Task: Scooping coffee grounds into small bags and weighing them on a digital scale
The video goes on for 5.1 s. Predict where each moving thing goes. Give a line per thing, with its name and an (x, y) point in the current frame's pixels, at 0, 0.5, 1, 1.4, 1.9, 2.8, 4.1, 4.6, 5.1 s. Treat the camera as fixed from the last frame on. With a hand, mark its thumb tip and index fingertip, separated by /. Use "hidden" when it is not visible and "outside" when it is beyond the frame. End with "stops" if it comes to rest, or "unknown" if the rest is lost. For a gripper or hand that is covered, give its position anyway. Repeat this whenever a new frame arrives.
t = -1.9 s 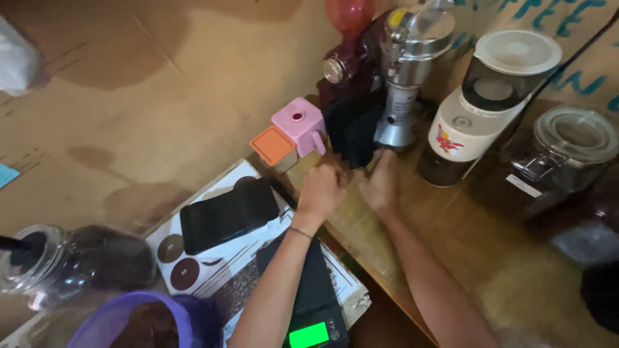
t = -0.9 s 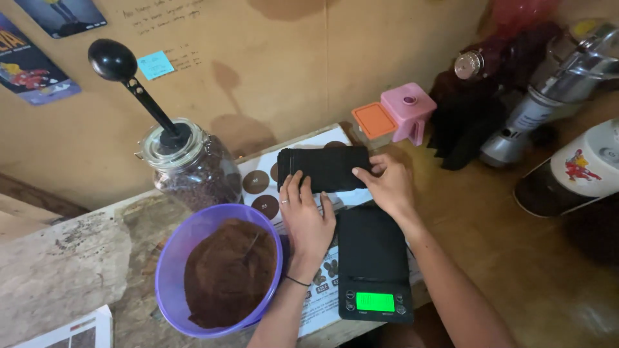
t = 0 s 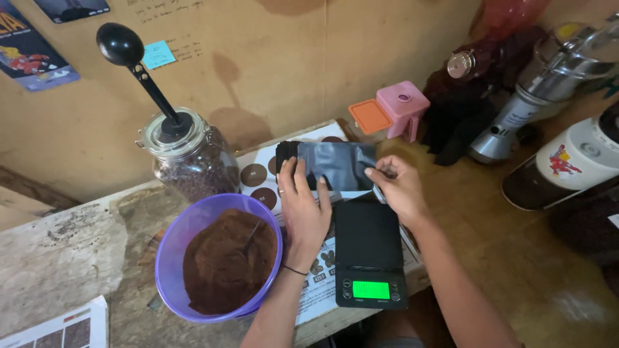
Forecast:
small black foil pouch: (337, 165) (377, 189) (387, 194) (383, 217) (384, 218) (383, 222) (387, 220) (401, 213) (410, 200)
left hand: (319, 179)/(303, 160) (339, 186)/(342, 185) (365, 200)/(367, 200) (382, 226)/(383, 220) (383, 229)/(384, 222) (391, 227)/(382, 234) (386, 225)/(379, 233) (390, 229)/(385, 231) (356, 197)/(362, 192)
right hand: (368, 171)/(375, 170) (414, 189)/(416, 187) (396, 202)/(401, 197) (397, 227)/(395, 214) (397, 231)/(394, 220) (391, 243)/(392, 235) (401, 229)/(398, 231) (400, 226)/(406, 220) (450, 219)/(444, 203)

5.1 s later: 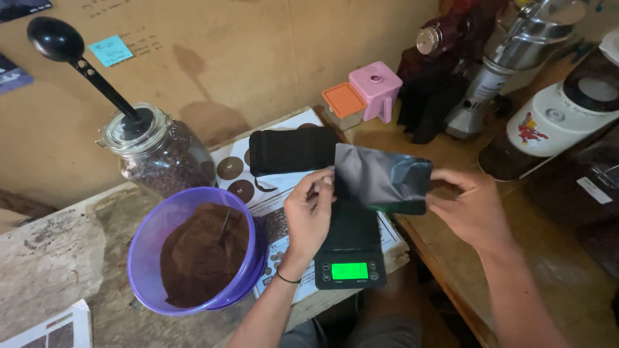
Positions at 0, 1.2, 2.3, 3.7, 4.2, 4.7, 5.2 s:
small black foil pouch: (382, 179) (373, 182) (351, 214) (354, 218) (354, 222) (327, 278) (212, 346)
left hand: (327, 179)/(333, 174) (321, 176)/(325, 184) (367, 218)/(350, 196) (372, 229)/(366, 185) (360, 227)/(363, 186) (350, 317)/(322, 247) outside/(203, 317)
right hand: (420, 194)/(413, 178) (409, 191)/(419, 171) (362, 228)/(362, 213) (354, 237)/(352, 206) (351, 244)/(352, 207) (337, 311)/(323, 248) (220, 238)/(214, 214)

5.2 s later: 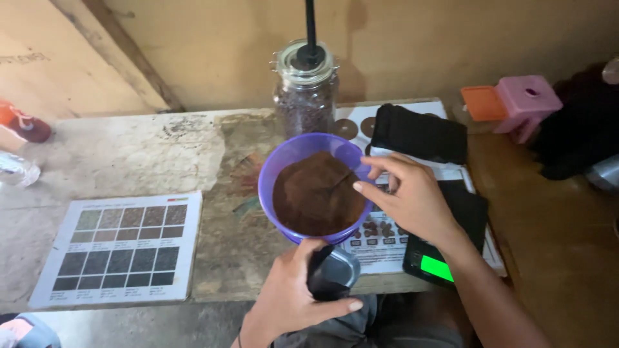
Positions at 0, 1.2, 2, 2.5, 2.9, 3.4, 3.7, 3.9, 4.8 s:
small black foil pouch: (333, 273) (258, 238) (263, 225) (266, 214) (266, 220) (262, 230) (258, 231) (259, 228) (266, 218)
metal spoon: (339, 182) (313, 173) (337, 187) (337, 174) (307, 211) (338, 179) (324, 200) (329, 192) (300, 211)
left hand: (358, 305)/(329, 246) (278, 257)/(255, 216) (289, 246)/(254, 203) (293, 233)/(256, 195) (292, 239)/(261, 200) (290, 247)/(254, 209) (286, 248)/(251, 208) (286, 246)/(251, 206) (293, 236)/(256, 200)
right hand: (358, 186)/(359, 162) (310, 170)/(306, 168) (343, 170)/(339, 176) (347, 154)/(341, 157) (302, 209)/(293, 213) (337, 176)/(333, 172) (322, 187)/(320, 190) (333, 178)/(330, 178) (294, 208)/(282, 209)

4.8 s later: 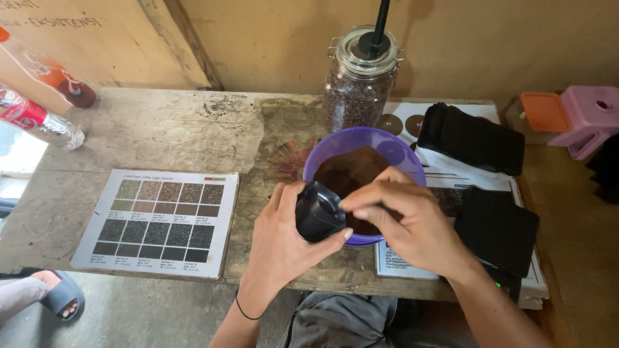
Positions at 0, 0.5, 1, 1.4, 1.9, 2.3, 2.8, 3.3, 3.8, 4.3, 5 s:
small black foil pouch: (319, 212) (314, 222) (314, 223) (316, 213) (323, 221) (310, 225) (308, 223) (321, 220) (313, 226) (333, 239) (507, 221)
metal spoon: (350, 208) (397, 184) (381, 193) (400, 172) (353, 219) (393, 173) (380, 185) (361, 208) (383, 178) (381, 188) (391, 188)
left hand: (347, 234)/(311, 192) (341, 243)/(307, 200) (340, 244)/(306, 201) (343, 229)/(307, 192) (354, 242)/(317, 199) (337, 243)/(303, 204) (336, 239)/(302, 202) (349, 235)/(314, 200) (340, 242)/(303, 201) (362, 255)/(326, 214) (545, 247)/(499, 194)
right hand: (357, 207)/(344, 207) (411, 173)/(407, 171) (394, 179)/(389, 181) (425, 153)/(418, 159) (364, 218)/(350, 218) (413, 168)/(411, 166) (398, 169)/(392, 174) (386, 203)/(373, 203) (397, 170)/(394, 168) (411, 186)/(407, 187) (586, 254)/(527, 199)

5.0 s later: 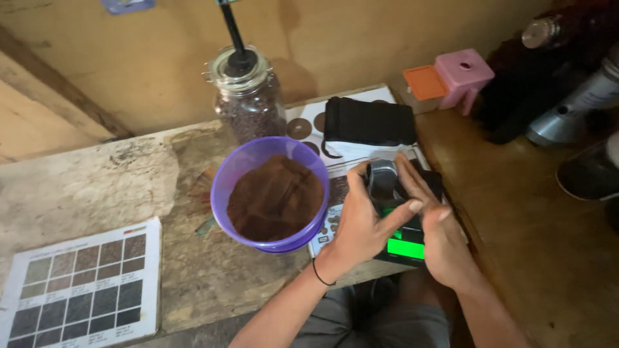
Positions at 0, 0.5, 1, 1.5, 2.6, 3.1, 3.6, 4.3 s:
small black foil pouch: (386, 191) (402, 175) (426, 182) (431, 182) (425, 181) (425, 181) (430, 187) (311, 272)
left hand: (415, 206)/(375, 170) (429, 176)/(390, 149) (402, 178)/(405, 174) (406, 179)/(413, 177) (374, 180)/(376, 177) (377, 180)/(382, 171) (460, 198)/(430, 146) (344, 287)/(302, 238)
right hand: (431, 202)/(394, 168) (418, 202)/(424, 174) (452, 186)/(457, 181) (453, 188)/(455, 185) (461, 186)/(453, 205) (464, 186)/(457, 199) (458, 192)/(457, 190) (349, 219)/(348, 216)

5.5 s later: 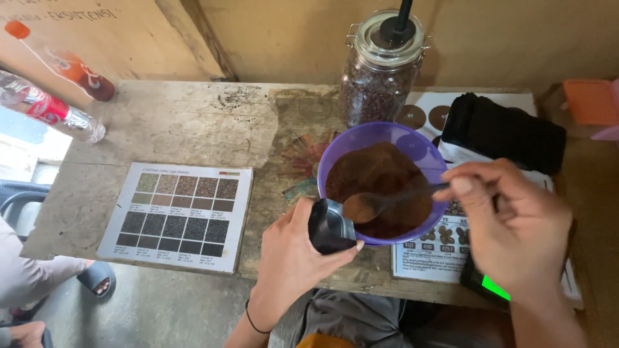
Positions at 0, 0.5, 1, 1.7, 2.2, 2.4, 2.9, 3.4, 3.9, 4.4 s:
small black foil pouch: (332, 226) (332, 226) (338, 241) (459, 257) (555, 226) (561, 222) (570, 229) (563, 223) stops
metal spoon: (406, 195) (404, 204) (404, 186) (412, 184) stops
left hand: (358, 246)/(317, 215) (360, 244)/(319, 215) (376, 259)/(331, 229) (545, 326)/(454, 230) (528, 221)/(534, 210) (530, 214)/(535, 212) (537, 219)/(542, 214) (494, 199)/(502, 195) (486, 196)/(489, 195) (497, 201)/(505, 195)
right hand: (458, 177)/(449, 178) (456, 196)/(450, 196) (418, 180)/(415, 174) (499, 303)/(494, 302) (578, 245)/(584, 252) (588, 241)/(592, 248) (584, 244)/(592, 246) (601, 246)/(602, 251) (595, 244)/(581, 260) (598, 245)/(585, 260)

